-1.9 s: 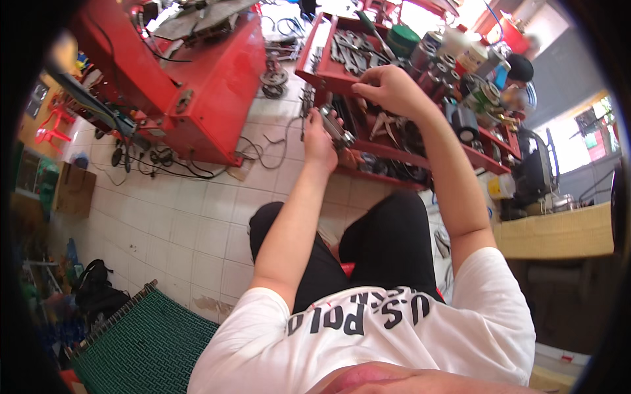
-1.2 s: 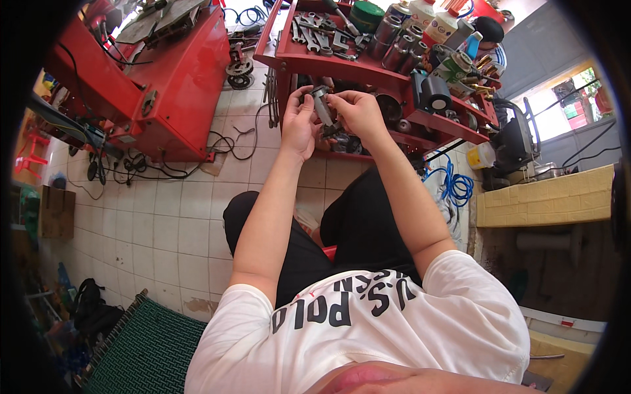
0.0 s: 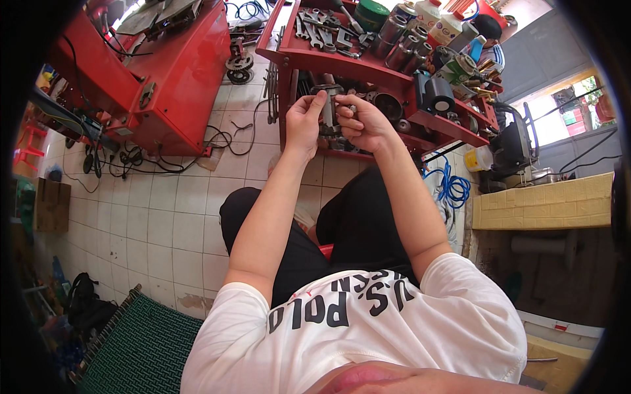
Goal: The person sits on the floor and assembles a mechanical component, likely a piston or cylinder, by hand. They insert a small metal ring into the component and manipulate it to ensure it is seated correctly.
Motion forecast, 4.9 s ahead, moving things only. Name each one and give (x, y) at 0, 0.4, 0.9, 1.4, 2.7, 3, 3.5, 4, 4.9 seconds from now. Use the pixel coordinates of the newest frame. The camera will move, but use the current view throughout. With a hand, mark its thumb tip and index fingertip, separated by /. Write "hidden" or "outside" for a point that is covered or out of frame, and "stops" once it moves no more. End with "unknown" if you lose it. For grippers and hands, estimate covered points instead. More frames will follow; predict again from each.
small silver bolt: (352, 108) (355, 110) (351, 112) (349, 114) (364, 121) (367, 121) (367, 120) (369, 117) (375, 117)
right hand: (341, 96)/(346, 104) (343, 97)/(341, 100) (339, 100)/(336, 98) (337, 102)/(336, 103) (361, 106)/(356, 110) (366, 107)/(364, 108) (370, 106)/(368, 106) (377, 102)/(372, 105) (383, 102)/(381, 106)

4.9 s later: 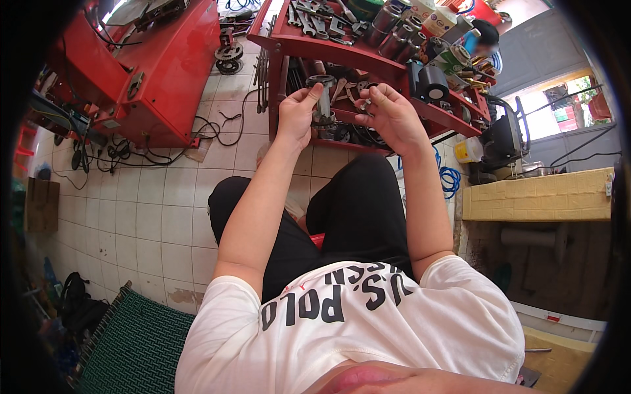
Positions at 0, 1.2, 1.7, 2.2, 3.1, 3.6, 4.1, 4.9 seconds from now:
grey metal cylindrical component: (323, 99) (323, 101) (328, 102) (327, 103) (331, 102) (332, 96) (331, 92) (325, 85)
small silver bolt: (367, 102) (353, 96) (355, 94) (363, 89) (343, 98) stops
left hand: (317, 86)/(321, 91) (317, 87)/(321, 92) (322, 88)/(325, 93) (322, 89)/(326, 93) (336, 98)/(336, 101) (339, 99)/(334, 100) (336, 97)/(332, 93) (333, 93)/(327, 89)
right hand: (376, 88)/(373, 92) (359, 95)/(352, 90) (356, 99)/(355, 92) (360, 98)/(360, 91) (348, 106)/(351, 100) (348, 105)/(353, 102) (352, 94)/(349, 96) (346, 99)/(349, 96)

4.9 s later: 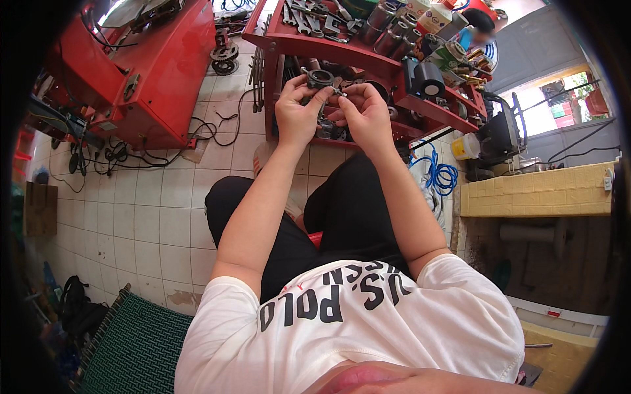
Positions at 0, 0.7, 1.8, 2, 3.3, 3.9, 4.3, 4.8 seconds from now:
right hand: (342, 96)/(345, 94) (340, 100)/(346, 96) (347, 97)/(343, 113) (349, 95)/(343, 113) (353, 96)/(345, 111) (345, 97)/(341, 111) (350, 98)/(344, 110) (344, 103)/(349, 101)

